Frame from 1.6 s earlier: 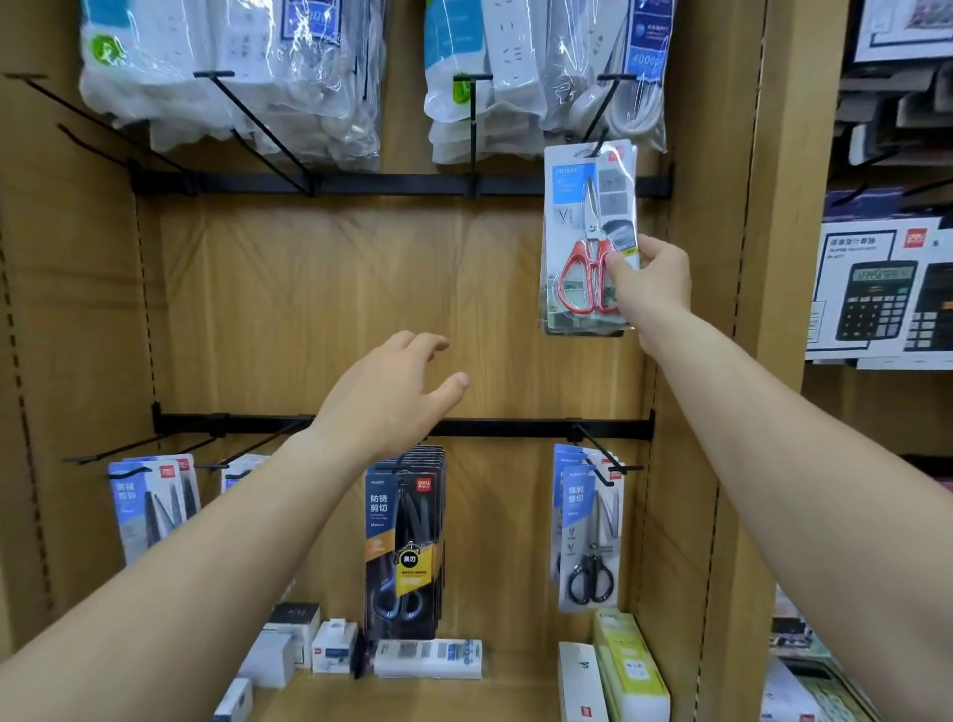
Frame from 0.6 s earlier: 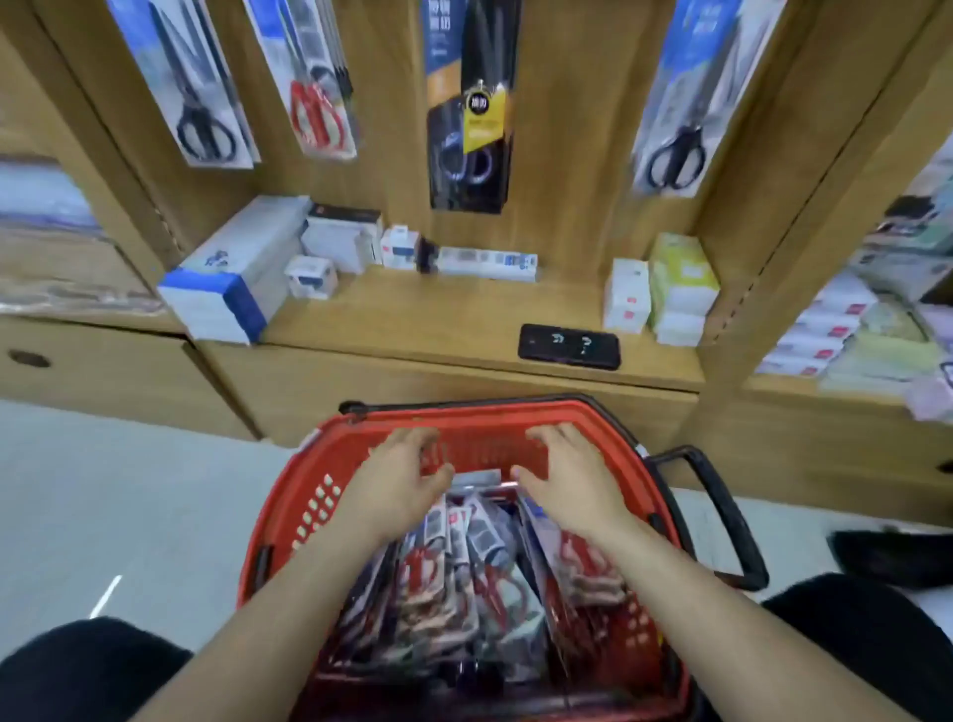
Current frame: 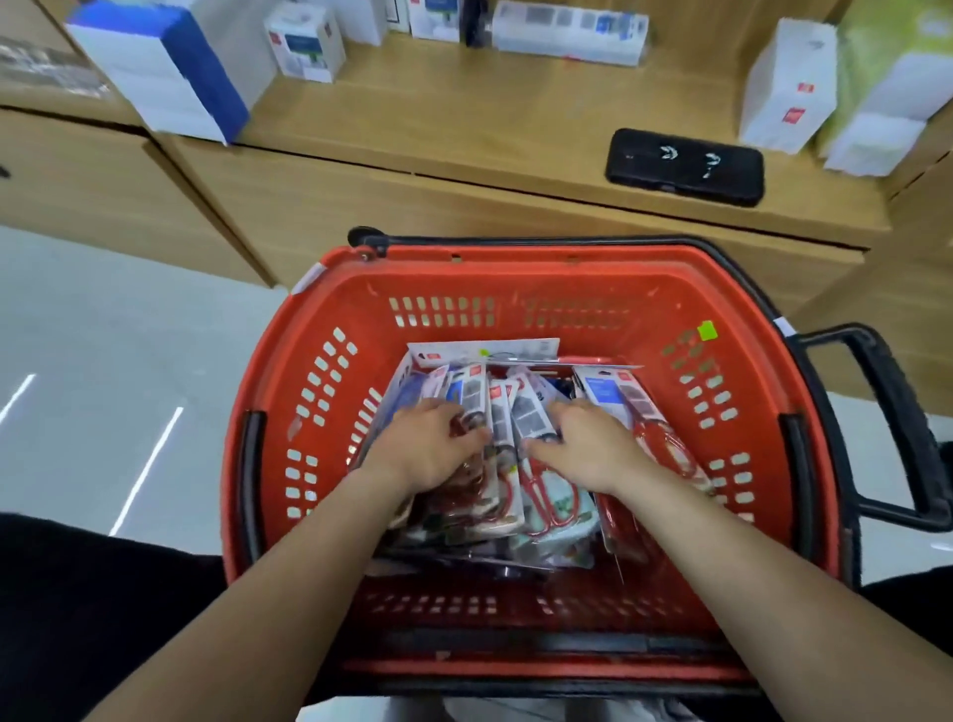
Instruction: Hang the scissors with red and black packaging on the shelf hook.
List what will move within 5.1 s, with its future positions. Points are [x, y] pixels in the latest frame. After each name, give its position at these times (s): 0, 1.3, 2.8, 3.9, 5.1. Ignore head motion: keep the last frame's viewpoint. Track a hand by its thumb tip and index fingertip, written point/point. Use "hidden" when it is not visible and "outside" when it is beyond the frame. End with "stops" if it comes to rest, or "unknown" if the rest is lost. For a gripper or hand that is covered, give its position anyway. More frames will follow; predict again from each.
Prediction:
black-handled scissors pack: hidden [460, 462] [627, 428] hidden [449, 517]
red-handled scissors pack: hidden hidden [493, 426] [478, 396] [561, 297]
left hand: [488, 428]/[454, 410] [449, 449]/[409, 467] [520, 479]/[475, 385] [509, 429]/[462, 357] [410, 291]/[360, 251]
right hand: [518, 438]/[557, 437] [460, 458]/[500, 413] [603, 443]/[615, 375] [507, 427]/[527, 355] [607, 337]/[598, 280]

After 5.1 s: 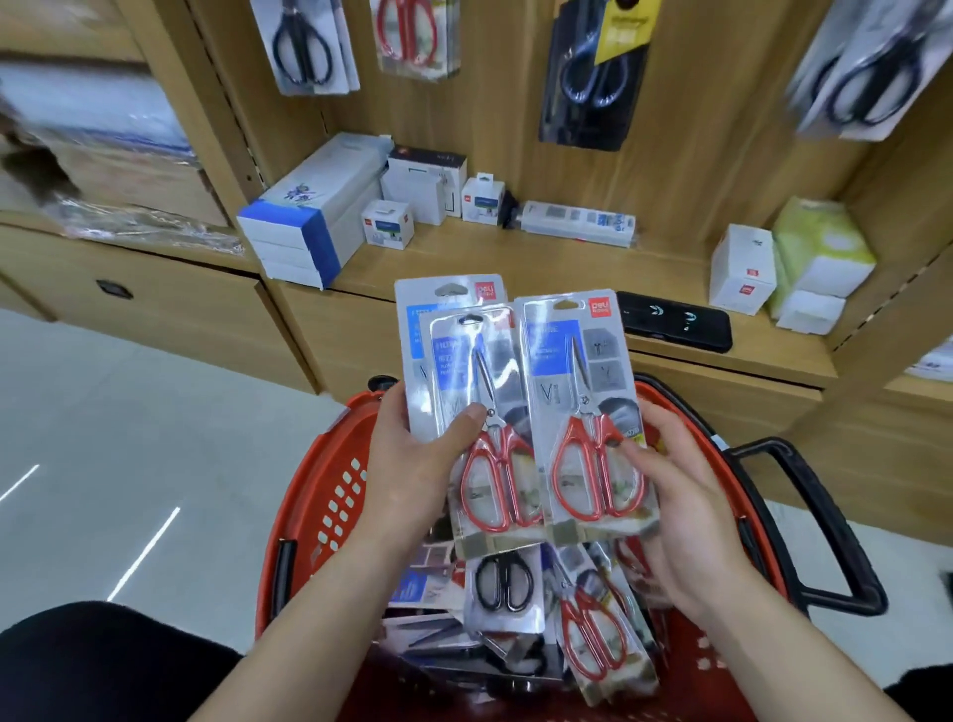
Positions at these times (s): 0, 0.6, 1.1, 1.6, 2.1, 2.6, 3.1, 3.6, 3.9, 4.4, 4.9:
red-handled scissors pack: [585, 417] outside hidden hidden hidden hidden outside outside outside outside outside
red-handled scissors pack: [484, 429] [670, 124] outside hidden outside outside outside [302, 96] [306, 135] [306, 158] [305, 155]
large red-handled scissors pack: [424, 350] outside hidden hidden hidden hidden outside outside [194, 49] [200, 76] [194, 78]
left hand: [482, 408]/[447, 379] [667, 56]/[609, 52] unknown
right hand: [620, 447]/[611, 406] outside unknown

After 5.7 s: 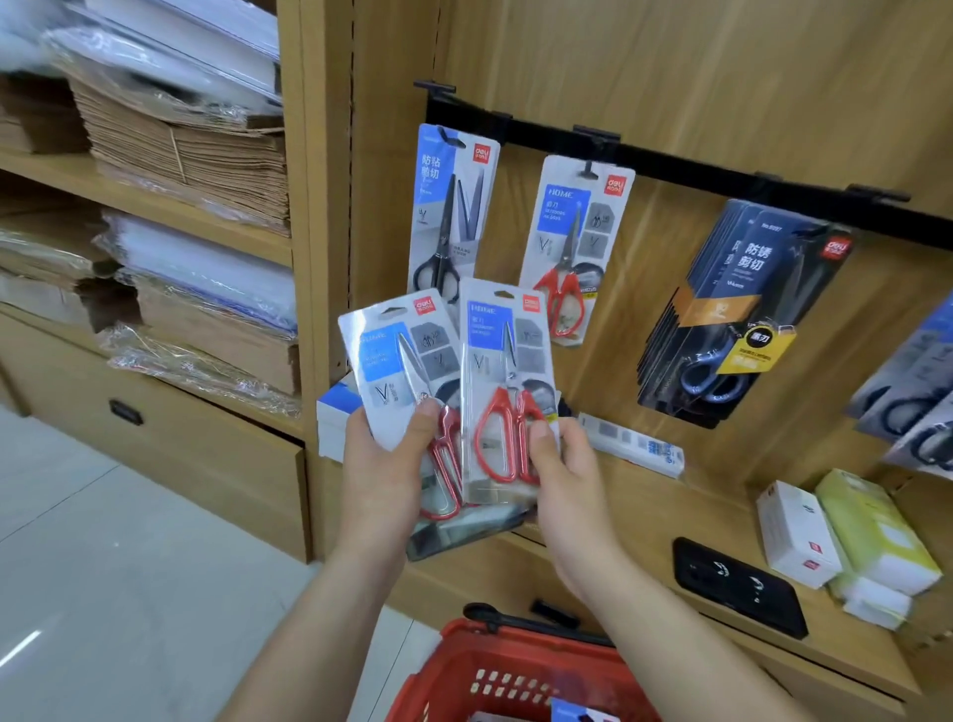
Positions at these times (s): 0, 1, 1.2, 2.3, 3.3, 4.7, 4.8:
red-handled scissors pack: [509, 392] [576, 263] [572, 247] stops
large red-handled scissors pack: [417, 402] [428, 414] [431, 416] [707, 401] hidden hidden hidden
large red-handled scissors pack: hidden hidden hidden [559, 436] outside outside hidden
left hand: [425, 395]/[410, 387] [431, 401]/[403, 387] [434, 405]/[406, 390] [537, 424]/[529, 403] outside outside outside
right hand: [532, 419]/[516, 436] [593, 293]/[594, 301] [579, 359]/[594, 355] [704, 460]/[681, 455] outside outside outside

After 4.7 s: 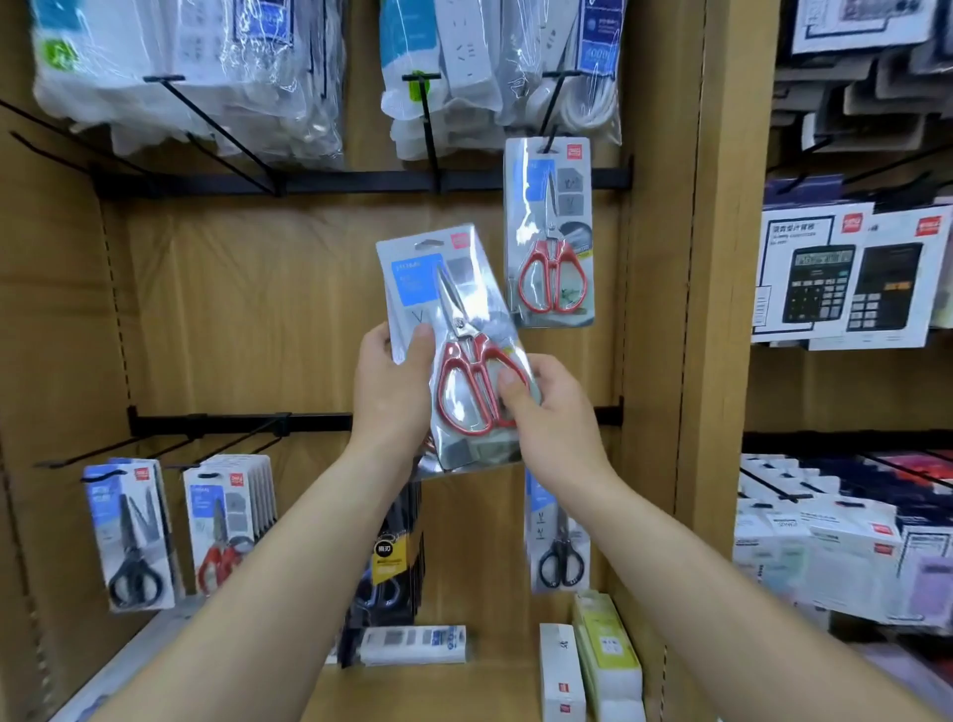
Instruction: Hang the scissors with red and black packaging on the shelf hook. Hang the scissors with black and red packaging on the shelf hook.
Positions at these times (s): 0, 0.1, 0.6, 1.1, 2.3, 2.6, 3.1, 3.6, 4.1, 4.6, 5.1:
large red-handled scissors pack: [459, 345] [483, 319] [555, 198] [554, 225] [547, 232] [547, 232] [547, 232] hidden hidden hidden hidden
large red-handled scissors pack: hidden [419, 371] [417, 366] [408, 365] [448, 365] [455, 364] [475, 344] [554, 216] [554, 230] [547, 230] hidden
left hand: [424, 315]/[424, 317] [413, 330]/[407, 321] [394, 343]/[376, 325] [389, 343]/[366, 324] [433, 351]/[411, 329] [444, 352]/[419, 331] [457, 328]/[443, 327] [466, 300]/[443, 279] [463, 324]/[440, 287] [415, 518]/[401, 478] outside
right hand: [503, 363]/[496, 363] [523, 346]/[516, 350] [586, 224]/[585, 228] [587, 240]/[584, 247] [464, 408]/[468, 391] [475, 408]/[477, 392] [500, 370]/[497, 381] [573, 239]/[569, 251] [579, 253]/[581, 264] [522, 499]/[527, 476] outside

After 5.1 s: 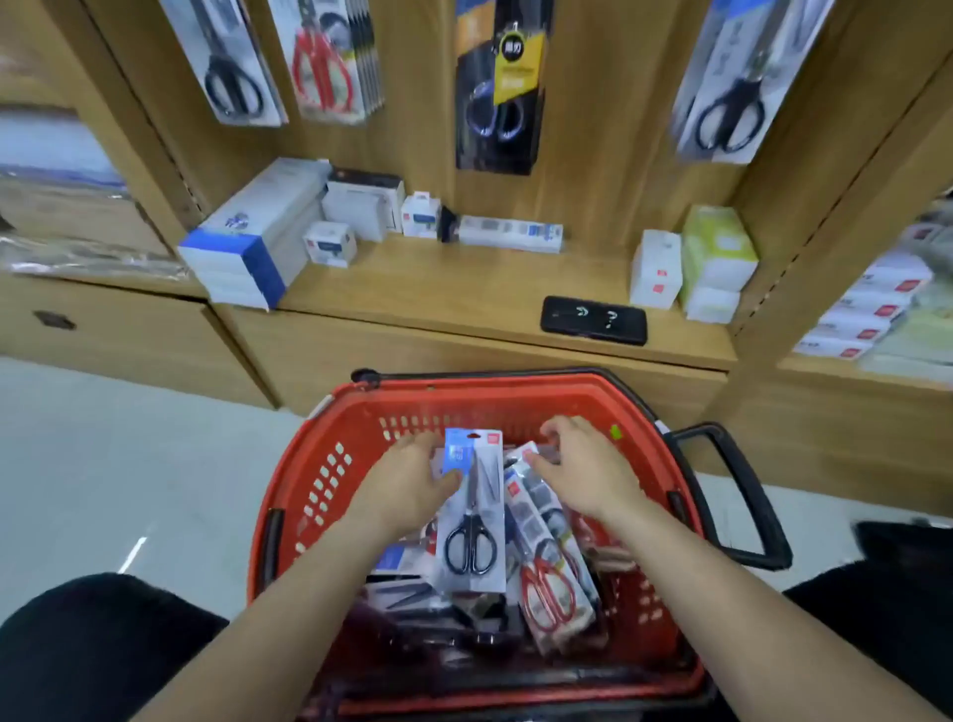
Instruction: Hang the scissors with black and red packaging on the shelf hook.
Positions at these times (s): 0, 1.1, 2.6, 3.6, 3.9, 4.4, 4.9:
black-handled scissors pack: [472, 509] [454, 501] hidden hidden hidden hidden hidden
stack of scissors packs: [545, 558] [530, 500] [379, 519] [394, 508] [381, 500] [386, 490] [392, 421]
black-handled scissors pack: [439, 607] [439, 607] [439, 607] [439, 607] [436, 619] [491, 452] [489, 406]
red-handled scissors pack: hidden hidden [451, 566] [406, 496] [390, 490] [393, 477] [401, 409]
left hand: [457, 475]/[443, 446] [459, 512]/[445, 487] [395, 518]/[374, 493] [417, 491]/[406, 474] [405, 487]/[383, 465] [403, 467]/[386, 448] [412, 404]/[387, 375]
right hand: [526, 455]/[541, 434] [547, 477]/[536, 470] [430, 577]/[431, 551] [442, 511]/[436, 482] [471, 625]/[469, 602] [520, 510]/[509, 484] [505, 477]/[507, 429]

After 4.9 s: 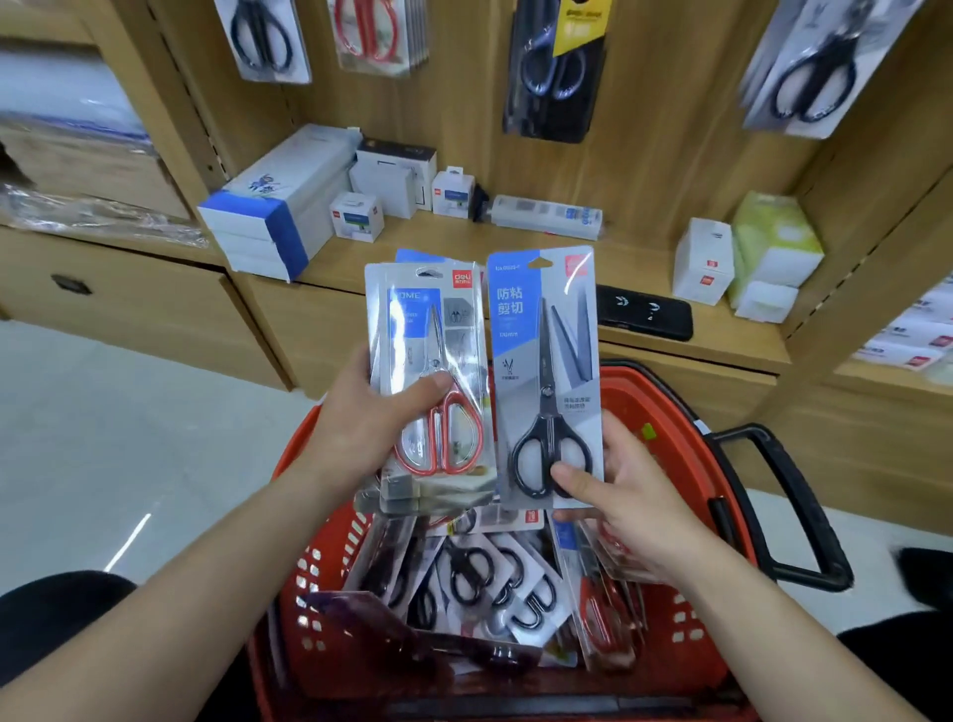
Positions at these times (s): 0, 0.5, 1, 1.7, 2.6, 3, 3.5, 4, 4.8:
stack of scissors packs: [430, 390] [418, 354] [267, 247] [140, 196] [156, 204] [186, 213] [221, 222] [236, 219] [243, 221]
black-handled scissors pack: [545, 380] [531, 359] [402, 183] outside outside stops
red-handled scissors pack: [435, 381] [423, 344] [272, 232] [138, 174] [152, 182] [188, 185] [277, 167] outside outside
left hand: [449, 375]/[420, 344] [432, 337]/[399, 308] [279, 217]/[243, 197] [133, 152]/[99, 147] [143, 162]/[117, 164] [155, 147]/[160, 177] [205, 181]/[194, 191] [203, 177]/[192, 191] [217, 180]/[197, 187]
right hand: [548, 465]/[552, 412] [537, 441]/[536, 401] [421, 259]/[421, 234] [244, 39]/[235, 8] [214, 90]/[237, 88] [204, 194]/[198, 194] [273, 179]/[289, 187] [347, 44]/[357, 43] [369, 14]/[409, 34]

